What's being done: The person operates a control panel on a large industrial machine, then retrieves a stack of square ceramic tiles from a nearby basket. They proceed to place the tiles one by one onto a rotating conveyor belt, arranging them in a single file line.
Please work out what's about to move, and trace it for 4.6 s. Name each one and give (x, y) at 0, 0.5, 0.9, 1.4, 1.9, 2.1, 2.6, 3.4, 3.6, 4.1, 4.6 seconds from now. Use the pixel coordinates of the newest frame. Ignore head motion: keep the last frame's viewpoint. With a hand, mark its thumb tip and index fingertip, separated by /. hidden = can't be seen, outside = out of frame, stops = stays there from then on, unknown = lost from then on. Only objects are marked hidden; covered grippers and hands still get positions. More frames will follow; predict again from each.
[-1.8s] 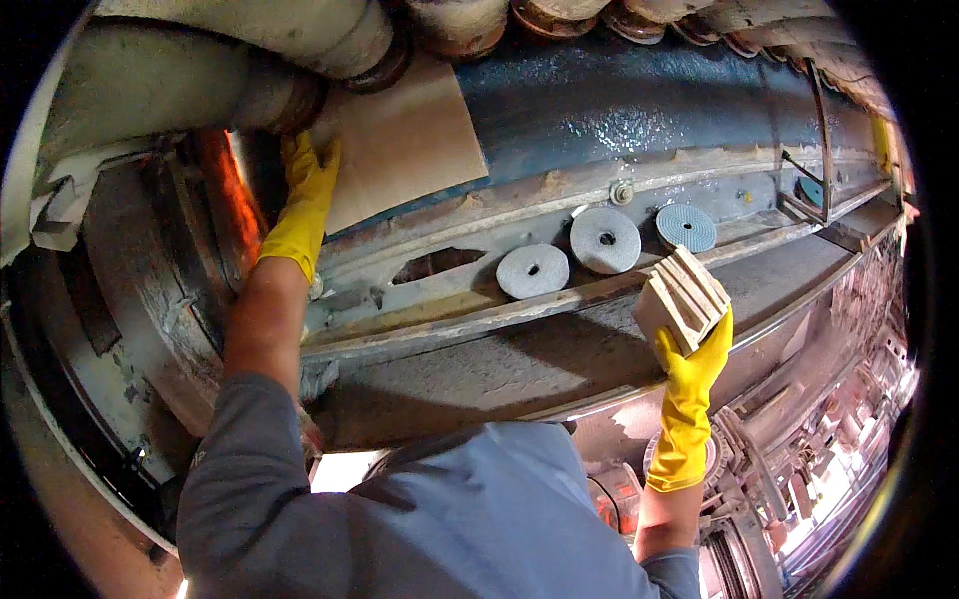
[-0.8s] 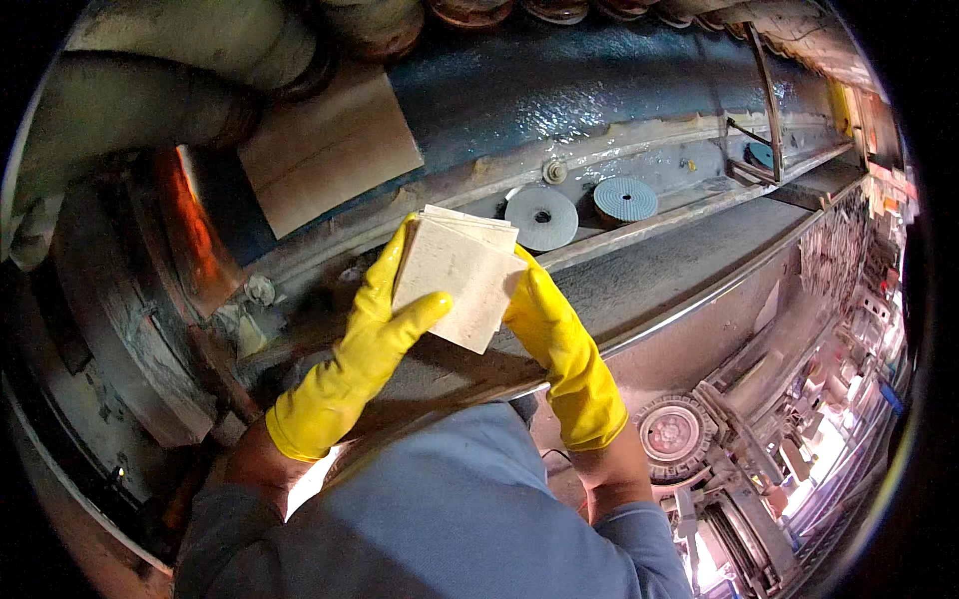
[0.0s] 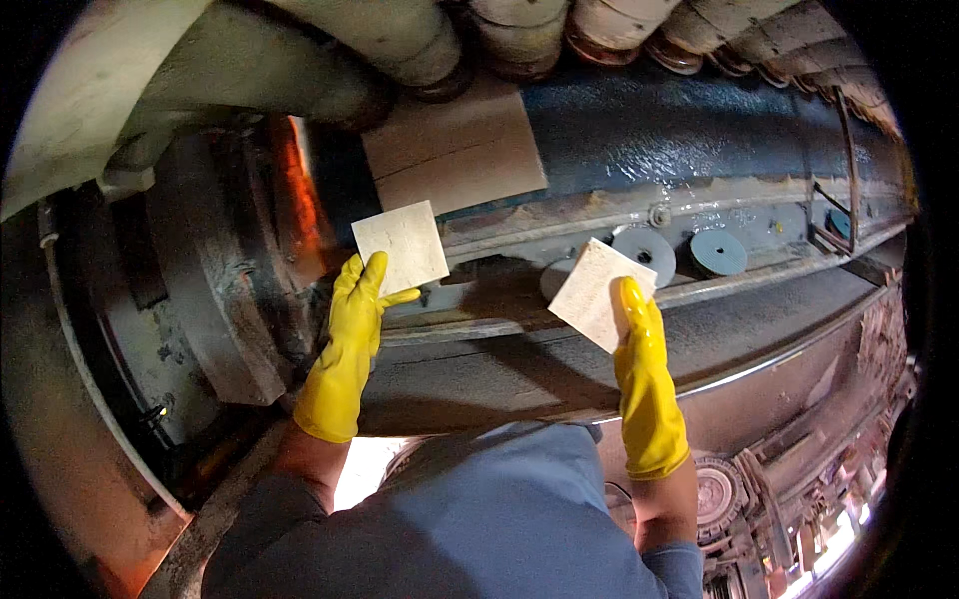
square beige tile: (400, 247) (357, 233) (484, 258) (541, 304) (546, 299) (542, 298) (541, 294) (406, 239) (360, 232) (371, 214) (382, 207)
left hand: (383, 255)/(390, 243) (346, 243)/(347, 233) (440, 280)/(460, 253) (491, 317)/(529, 297) (494, 313)/(529, 284) (490, 312)/(523, 278) (498, 302)/(498, 228) (384, 248)/(378, 219) (343, 235)/(338, 218) (351, 212)/(339, 205) (376, 205)/(348, 190)
right hand: (632, 287)/(625, 275) (620, 286)/(617, 275) (612, 288)/(612, 278) (623, 285)/(612, 269) (624, 285)/(611, 269) (624, 285)/(615, 270) (629, 286)/(620, 271) (617, 288)/(616, 275) stops

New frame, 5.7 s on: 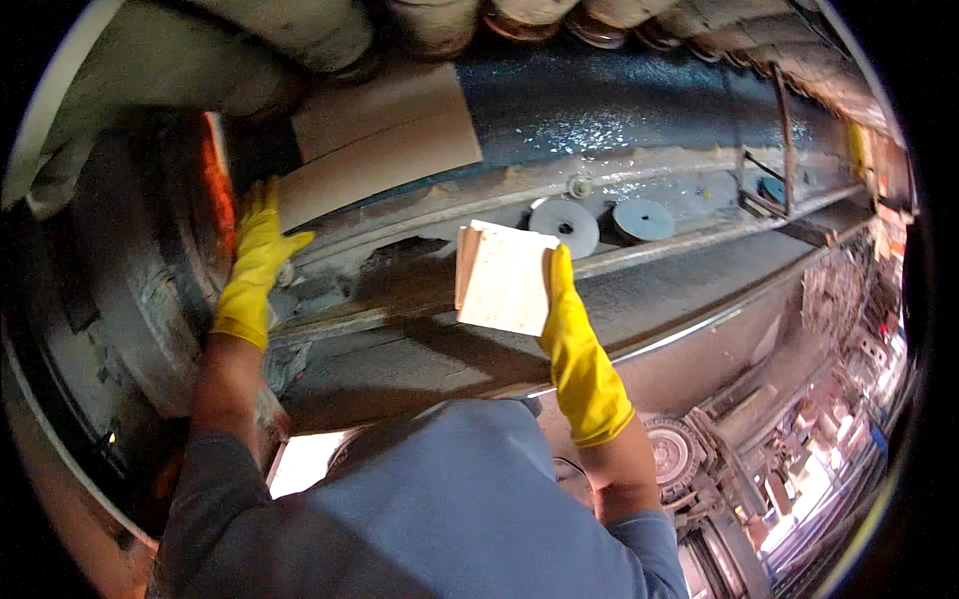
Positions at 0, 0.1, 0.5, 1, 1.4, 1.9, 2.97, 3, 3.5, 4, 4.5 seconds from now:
square beige tile: (297, 199) (294, 202) (300, 196) (291, 204) (301, 215) (302, 221) (403, 257) (402, 257) (365, 247) (297, 217) (298, 203)
left hand: (308, 235)/(272, 179) (300, 241)/(270, 183) (303, 239)/(287, 174) (290, 218)/(272, 176) (285, 224)/(282, 220) (308, 254)/(281, 196) (385, 302)/(392, 203) (383, 301)/(389, 203) (355, 293)/(350, 196) (295, 251)/(274, 187) (289, 232)/(280, 175)
right hand: (558, 246)/(525, 242) (556, 245)/(522, 242) (557, 244)/(520, 244) (561, 246)/(525, 244) (555, 246)/(526, 244) (560, 249)/(534, 247) (545, 254)/(525, 249) (545, 254)/(525, 249) (539, 255)/(520, 247) (547, 255)/(529, 249) (546, 257)/(528, 252)

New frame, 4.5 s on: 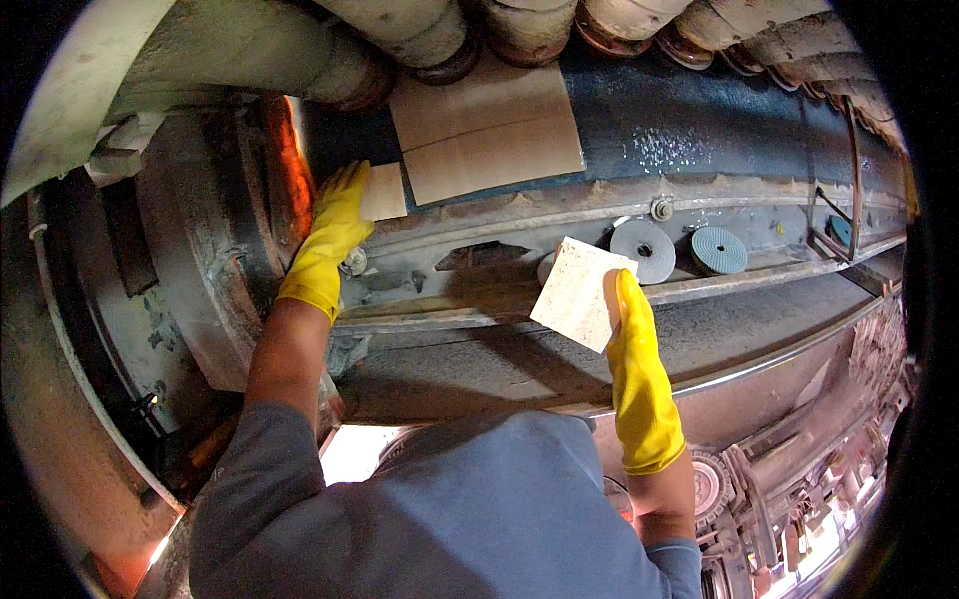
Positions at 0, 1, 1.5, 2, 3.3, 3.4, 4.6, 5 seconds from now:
stack of square beige tiles: (584, 294) (577, 296) (580, 306) (564, 282) (686, 320) (702, 328) stops
square beige tile: hidden hidden hidden (496, 246) (366, 160) (367, 154) (384, 135) (384, 135)
round grey polishing pad: (546, 253) (546, 253) (546, 253) (546, 253) (546, 253) (546, 253) (546, 253) (580, 257)
left hand: (367, 221)/(362, 163) (476, 273)/(480, 182) (539, 371)/(592, 282) (468, 279)/(489, 231) (378, 192)/(354, 146) (372, 182)/(353, 135) (474, 227)/(463, 192) (536, 260)/(517, 226)
right hand: (625, 279)/(607, 271) (624, 276)/(597, 270) (623, 270)/(578, 260) (618, 275)/(601, 265) (714, 333)/(709, 312) (727, 352)/(728, 329) (716, 365)/(730, 339) (708, 360)/(725, 331)

